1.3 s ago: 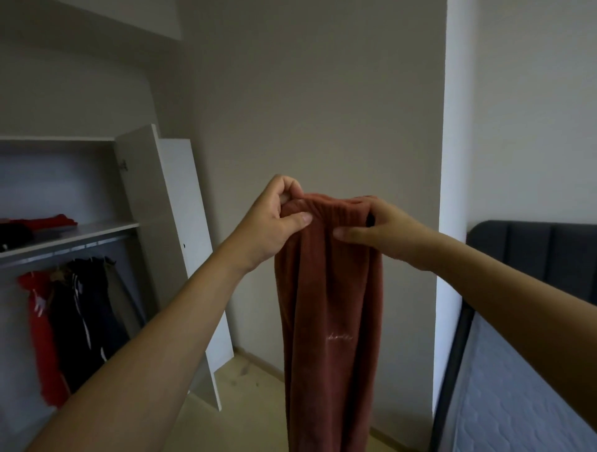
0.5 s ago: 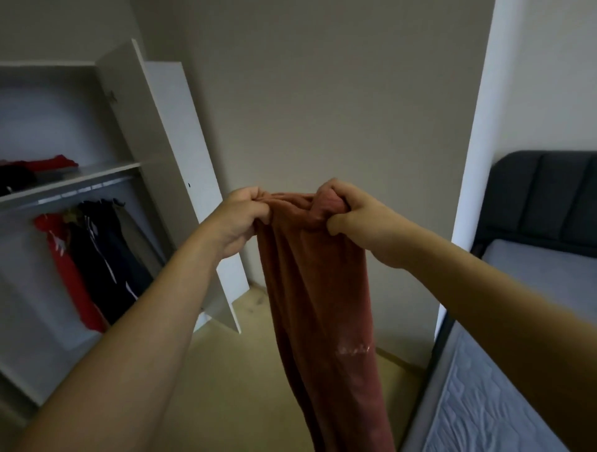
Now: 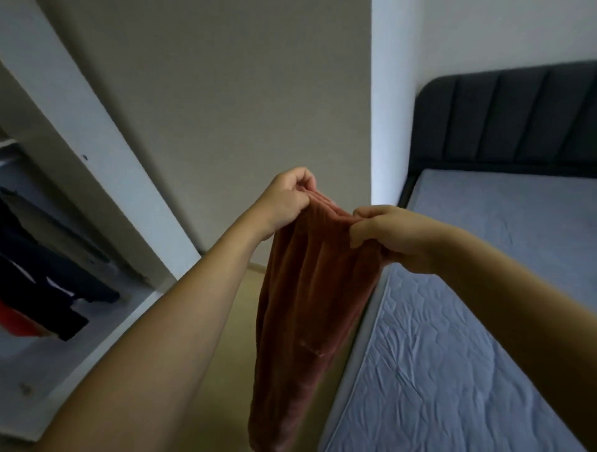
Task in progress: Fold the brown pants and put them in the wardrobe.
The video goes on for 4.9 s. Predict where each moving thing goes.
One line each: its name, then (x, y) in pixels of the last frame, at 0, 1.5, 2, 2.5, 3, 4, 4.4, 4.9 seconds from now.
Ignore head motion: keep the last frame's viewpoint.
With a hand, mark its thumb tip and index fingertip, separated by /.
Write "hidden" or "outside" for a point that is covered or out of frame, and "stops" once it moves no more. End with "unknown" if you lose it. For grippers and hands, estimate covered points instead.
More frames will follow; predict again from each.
brown velour pants: (306, 312) (508, 438) (476, 439) (475, 439) (482, 423) (450, 408) (437, 398) (432, 389)
left hand: (298, 205)/(312, 194) (423, 407)/(416, 394) (446, 416)/(436, 418) (431, 405)/(424, 408) (429, 391)/(422, 395) (352, 403)/(347, 400) (352, 381)/(344, 380) (342, 374)/(335, 377)
right hand: (350, 245)/(347, 238) (471, 432)/(465, 446) (505, 420)/(493, 400) (509, 419)/(509, 415) (497, 385)/(498, 386) (374, 442)/(381, 420) (390, 389)/(387, 383) (385, 371)/(386, 365)

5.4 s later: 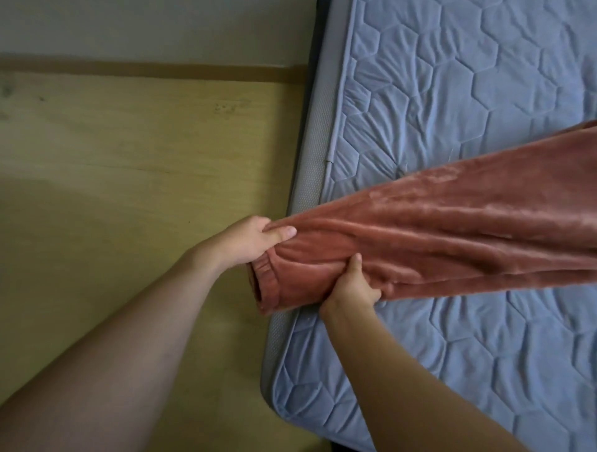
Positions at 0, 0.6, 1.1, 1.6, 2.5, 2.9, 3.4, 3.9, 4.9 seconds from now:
brown velour pants: (466, 228) (486, 231) outside outside outside outside outside outside (512, 235)
left hand: (297, 228)/(281, 245) (273, 233)/(257, 236) outside outside outside/(585, 132) outside/(571, 133) outside outside (413, 205)/(411, 206)
right hand: (353, 249)/(361, 279) (459, 266)/(441, 258) outside/(582, 270) outside outside outside outside outside (484, 281)/(447, 279)

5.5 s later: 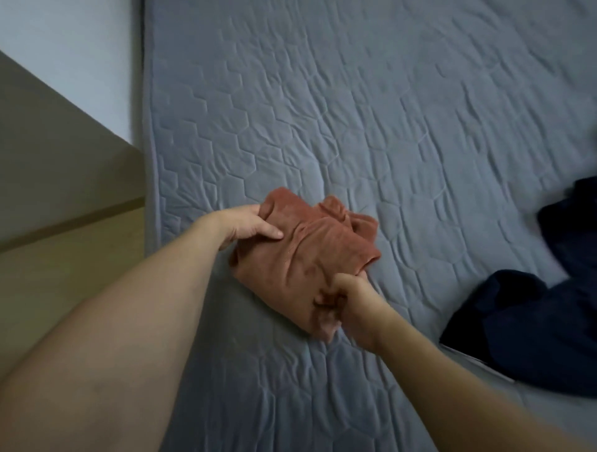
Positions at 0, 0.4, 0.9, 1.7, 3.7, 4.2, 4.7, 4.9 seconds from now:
brown velour pants: (306, 261) (323, 250) (199, 286) hidden hidden hidden hidden hidden
left hand: (281, 241)/(287, 224) (317, 205)/(306, 217) (128, 241)/(158, 264) unknown
right hand: (325, 282)/(330, 265) (356, 230)/(370, 240) (224, 233)/(220, 262) unknown

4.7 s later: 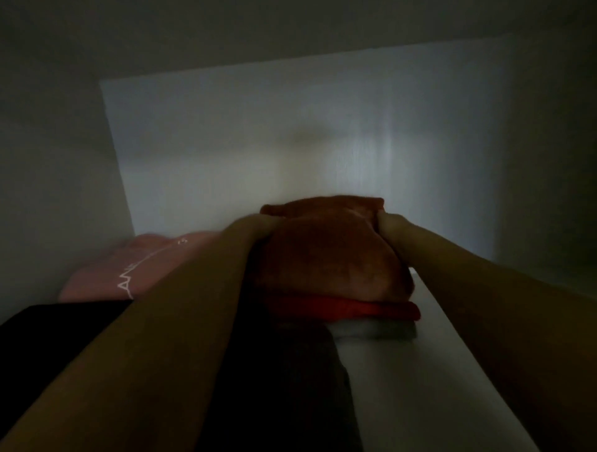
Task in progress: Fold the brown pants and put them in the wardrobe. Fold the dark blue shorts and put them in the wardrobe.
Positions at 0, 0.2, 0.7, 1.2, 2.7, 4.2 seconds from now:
left hand: (283, 223)/(269, 225) (277, 186)/(259, 186) outside unknown
right hand: (375, 213)/(375, 225) (428, 198)/(433, 209) unknown

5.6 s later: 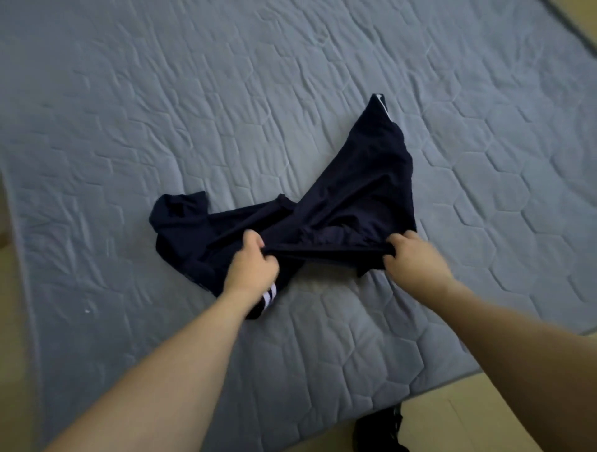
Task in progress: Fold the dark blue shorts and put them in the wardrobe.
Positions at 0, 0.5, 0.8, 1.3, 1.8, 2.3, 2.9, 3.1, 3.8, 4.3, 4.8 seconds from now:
left hand: (266, 257)/(264, 250) outside unknown

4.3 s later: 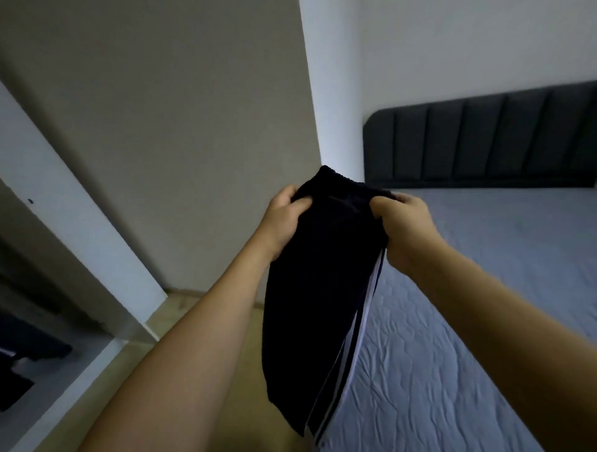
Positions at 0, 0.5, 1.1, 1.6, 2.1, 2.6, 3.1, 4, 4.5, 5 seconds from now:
dark blue pants with white stripes: (319, 298) (554, 387) outside outside outside outside outside outside outside outside
left hand: (312, 198)/(312, 204) (548, 321)/(553, 326) outside outside/(515, 437) (520, 441)/(508, 419) (491, 426)/(483, 421) (481, 433)/(475, 425) (402, 413)/(392, 410) (394, 409)/(395, 410) (390, 409)/(390, 411)
right hand: (371, 215)/(370, 207) outside outside outside (588, 444)/(580, 423) (579, 439)/(561, 430) outside outside outside outside

